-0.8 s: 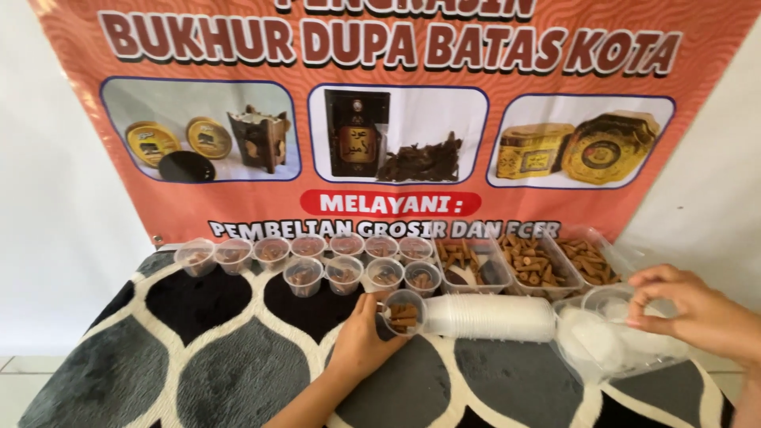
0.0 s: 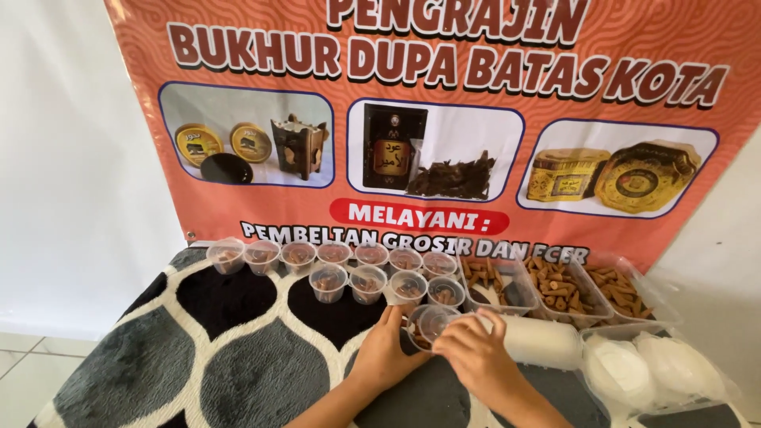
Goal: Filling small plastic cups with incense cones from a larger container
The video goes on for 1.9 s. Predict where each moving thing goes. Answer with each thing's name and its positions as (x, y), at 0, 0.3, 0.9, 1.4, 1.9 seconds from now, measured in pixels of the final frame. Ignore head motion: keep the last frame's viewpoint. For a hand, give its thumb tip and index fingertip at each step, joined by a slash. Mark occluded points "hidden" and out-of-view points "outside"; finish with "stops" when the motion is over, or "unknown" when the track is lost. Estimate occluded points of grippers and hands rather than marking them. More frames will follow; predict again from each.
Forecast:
small plastic cup of incense cones: (424, 328) (429, 328) (431, 329) (446, 334) (429, 356)
clear round plastic lid: (440, 323) (432, 323) (433, 325) (449, 331) (429, 351)
left hand: (433, 352)/(415, 308) (432, 349)/(415, 314) (436, 345)/(419, 308) (433, 357)/(438, 315) (430, 328)/(434, 324)
right hand: (438, 354)/(433, 352) (434, 356)/(424, 356) (440, 338)/(435, 302) (453, 335)/(453, 303) (436, 351)/(435, 322)

